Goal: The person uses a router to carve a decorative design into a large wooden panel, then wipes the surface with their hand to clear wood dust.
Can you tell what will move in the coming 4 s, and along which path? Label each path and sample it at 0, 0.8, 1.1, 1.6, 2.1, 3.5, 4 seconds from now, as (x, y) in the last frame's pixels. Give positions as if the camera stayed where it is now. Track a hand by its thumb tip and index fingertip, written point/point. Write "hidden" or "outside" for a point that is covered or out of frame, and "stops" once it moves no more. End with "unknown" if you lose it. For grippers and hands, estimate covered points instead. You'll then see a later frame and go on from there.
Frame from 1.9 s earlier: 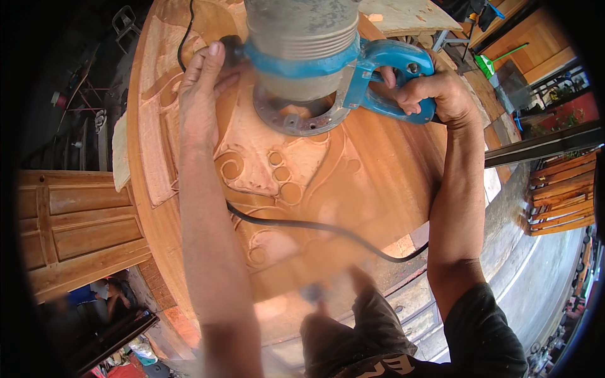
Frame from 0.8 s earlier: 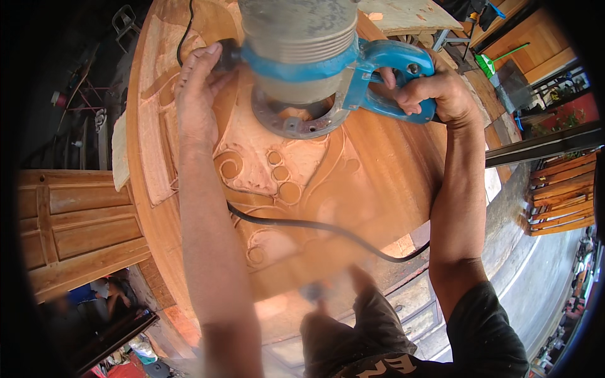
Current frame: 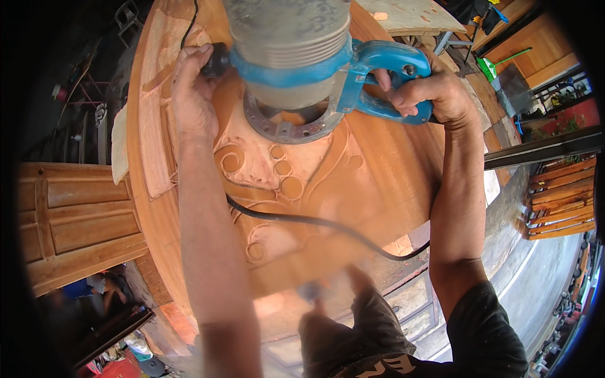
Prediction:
blue and grey electric wood router: (299, 70) (316, 65) (321, 64) (332, 59) (341, 70) (319, 67) (331, 79)
left hand: (201, 53)/(205, 49) (221, 40)/(229, 45) (229, 38)/(239, 49) (236, 34)/(246, 42) (246, 38)/(249, 50) (229, 39)/(233, 43) (235, 46)/(241, 49)
right hand: (401, 100)/(390, 90) (415, 98)/(404, 88) (420, 100)/(408, 91) (430, 98)/(420, 89) (436, 111)/(428, 102) (413, 103)/(405, 94) (424, 116)/(415, 106)

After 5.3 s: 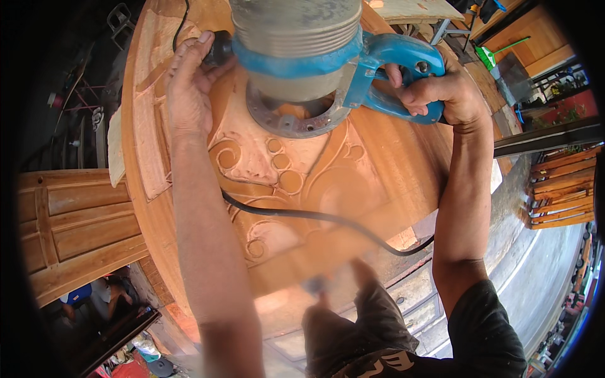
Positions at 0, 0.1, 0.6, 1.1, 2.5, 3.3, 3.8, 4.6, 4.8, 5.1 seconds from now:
blue and grey electric wood router: (303, 63) (306, 64) (301, 75) (287, 70) hidden hidden hidden (223, 84) (220, 141) (229, 176)
left hand: (203, 41)/(209, 39) (202, 43)/(208, 40) (191, 60)/(199, 60) (176, 63)/(182, 63) unknown
right hand: (408, 96)/(398, 85) (410, 98)/(401, 88) (399, 115)/(387, 102) (386, 114)/(361, 95) unknown

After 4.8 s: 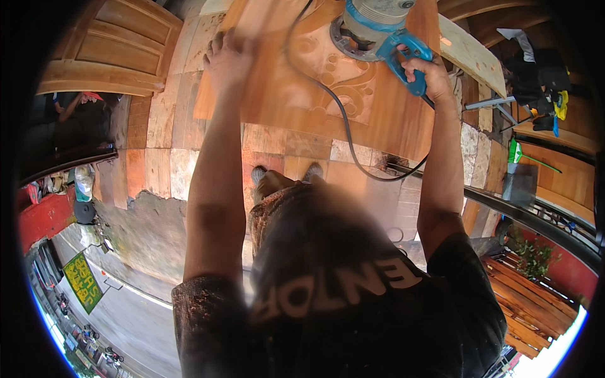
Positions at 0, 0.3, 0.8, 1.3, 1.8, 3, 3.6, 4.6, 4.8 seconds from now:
blue and grey electric wood router: (376, 24) (379, 23) (379, 20) (382, 22) (383, 20) (391, 18) (404, 15) stops
left hand: (254, 37)/(232, 26) (248, 44)/(227, 32) (245, 42)/(223, 32) (251, 38)/(228, 28) (248, 39)/(228, 27) (216, 12)/(200, 7) outside (148, 20)/(150, 21) outside
right hand: (407, 62)/(402, 49) (402, 70)/(397, 58) (405, 68)/(399, 55) (417, 70)/(410, 55) (415, 69)/(408, 55) (391, 15)/(407, 8) (225, 16)/(230, 23) outside outside

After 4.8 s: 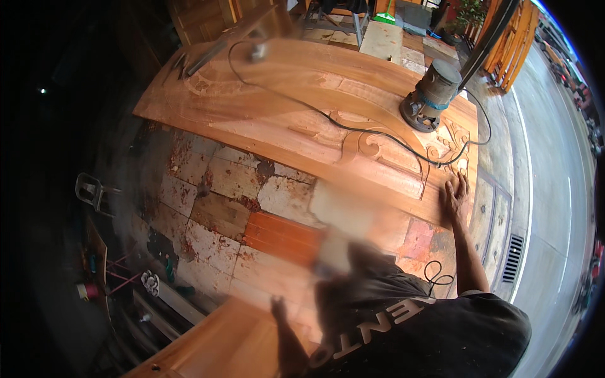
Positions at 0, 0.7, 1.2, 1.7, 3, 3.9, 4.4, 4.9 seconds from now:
left hand: (283, 294)/(274, 292) (269, 99)/(269, 86) (275, 78)/(274, 75) (239, 46)/(239, 42) (235, 42)/(232, 37) (221, 55)/(219, 51) (224, 52)/(220, 49) (225, 49)/(223, 45)
right hand: (448, 184)/(460, 173) (410, 131)/(423, 121) (374, 118)/(389, 113) (294, 112)/(312, 108) (271, 116)/(287, 101) (225, 163)/(247, 145) (237, 168)/(255, 152) (240, 147)/(253, 132)

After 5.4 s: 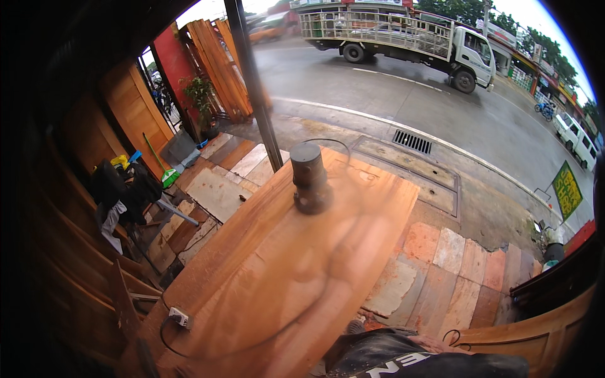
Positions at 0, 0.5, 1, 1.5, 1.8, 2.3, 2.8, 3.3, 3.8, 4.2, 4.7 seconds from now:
left hand: (187, 366)/(179, 365) (187, 363)/(180, 363) (190, 365)/(182, 365) (194, 360)/(185, 357) (191, 359)/(183, 357) (187, 354)/(179, 353) (183, 363)/(174, 362) (192, 367)/(191, 364) (253, 254)/(248, 253) (254, 240)/(250, 239) (248, 237)/(245, 237)
right hand: (421, 358)/(412, 347) (419, 356)/(411, 344) (419, 358)/(410, 347) (403, 358)/(394, 344) (388, 363)/(378, 351) (367, 368)/(358, 357) (362, 377)/(353, 366) outside/(366, 376) (376, 335)/(367, 327) (368, 303)/(360, 297) (354, 296)/(347, 291)

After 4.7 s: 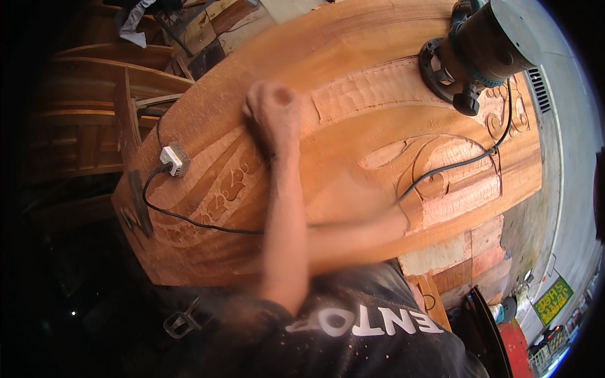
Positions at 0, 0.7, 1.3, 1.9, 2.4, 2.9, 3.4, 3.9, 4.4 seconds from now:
left hand: (289, 92)/(281, 90) (267, 44)/(258, 48) (270, 40)/(262, 44) (297, 108)/(288, 112) (296, 123)/(284, 129) (282, 55)/(273, 63) (272, 78)/(262, 83) (203, 254)/(201, 248) (161, 273)/(155, 267)
right hand: (400, 300)/(400, 282) (391, 285)/(392, 266) (396, 300)/(397, 282) unknown

